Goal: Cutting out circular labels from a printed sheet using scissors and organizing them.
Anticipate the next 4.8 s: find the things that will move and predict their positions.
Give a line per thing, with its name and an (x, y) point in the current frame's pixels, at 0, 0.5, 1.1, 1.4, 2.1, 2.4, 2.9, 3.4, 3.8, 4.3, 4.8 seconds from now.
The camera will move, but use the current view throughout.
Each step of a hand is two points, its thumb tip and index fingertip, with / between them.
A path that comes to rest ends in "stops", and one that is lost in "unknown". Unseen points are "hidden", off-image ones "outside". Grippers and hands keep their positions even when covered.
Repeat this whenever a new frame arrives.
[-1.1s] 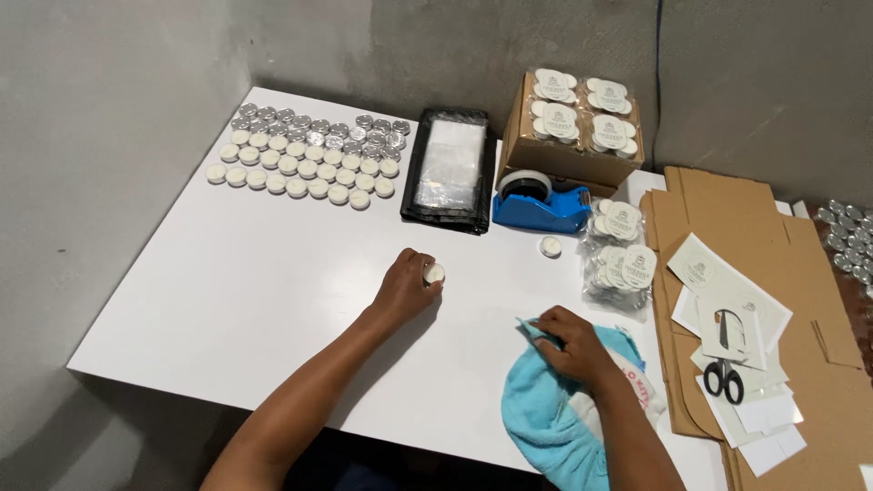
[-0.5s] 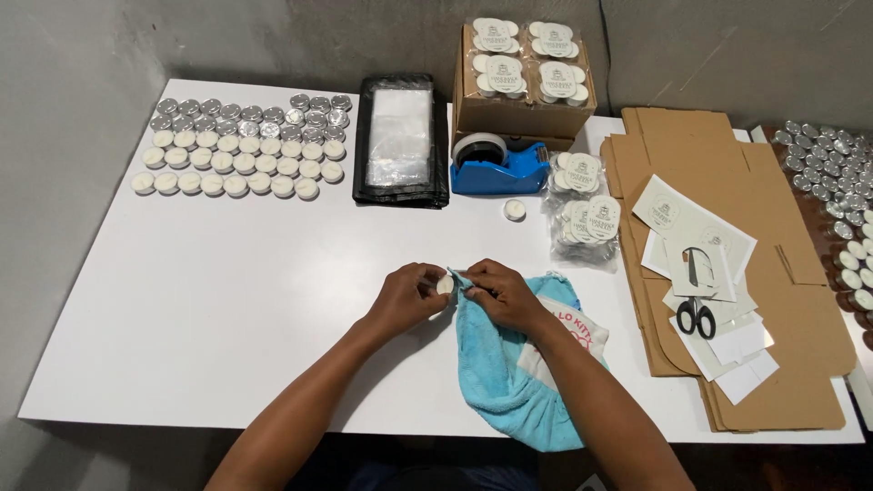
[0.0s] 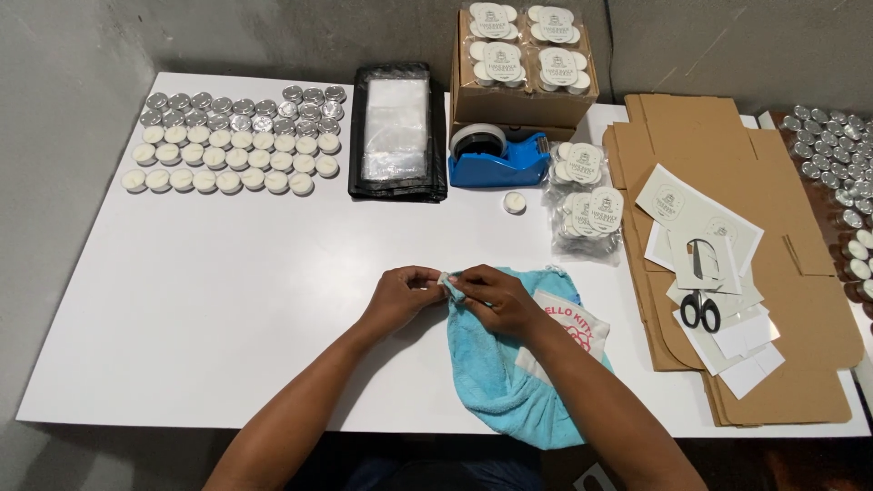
white tealight candle in metal cup: (443, 282) (448, 291) (444, 288) (444, 293) (448, 283) (450, 279) (448, 279) (446, 279) (440, 271) (429, 248) (484, 206)
turquoise Hello Kitty towel: (525, 356) (525, 355) (524, 356) (524, 356) (527, 355) (529, 356) (528, 357) (533, 357) (555, 361) (573, 368) (572, 368)
left hand: (452, 291)/(440, 281) (452, 302)/(445, 284) (459, 297)/(453, 285) (454, 295)/(449, 282) (445, 285)/(450, 262) (446, 281)/(452, 262) (449, 291)/(450, 271) (452, 284)/(448, 266) (445, 283)/(440, 260) (429, 258)/(420, 237) (484, 214)/(473, 189)
right hand: (461, 294)/(450, 280) (457, 292)/(444, 278) (458, 300)/(447, 281) (452, 302)/(446, 269) (461, 290)/(454, 272) (459, 288)/(457, 283) (456, 297)/(450, 265) (461, 293)/(456, 283) (496, 298)/(493, 288) (557, 300)/(559, 293) (557, 301)/(560, 296)

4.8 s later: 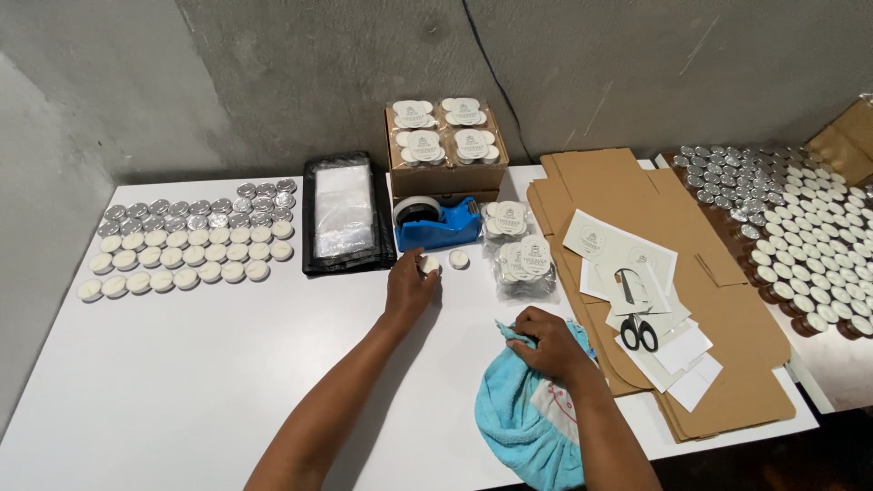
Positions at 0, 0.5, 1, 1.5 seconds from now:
turquoise Hello Kitty towel: (535, 405) (533, 404) (533, 374) (525, 363)
left hand: (432, 272)/(419, 251) (422, 284)/(413, 265) (312, 301)/(306, 290) (277, 273)/(248, 260)

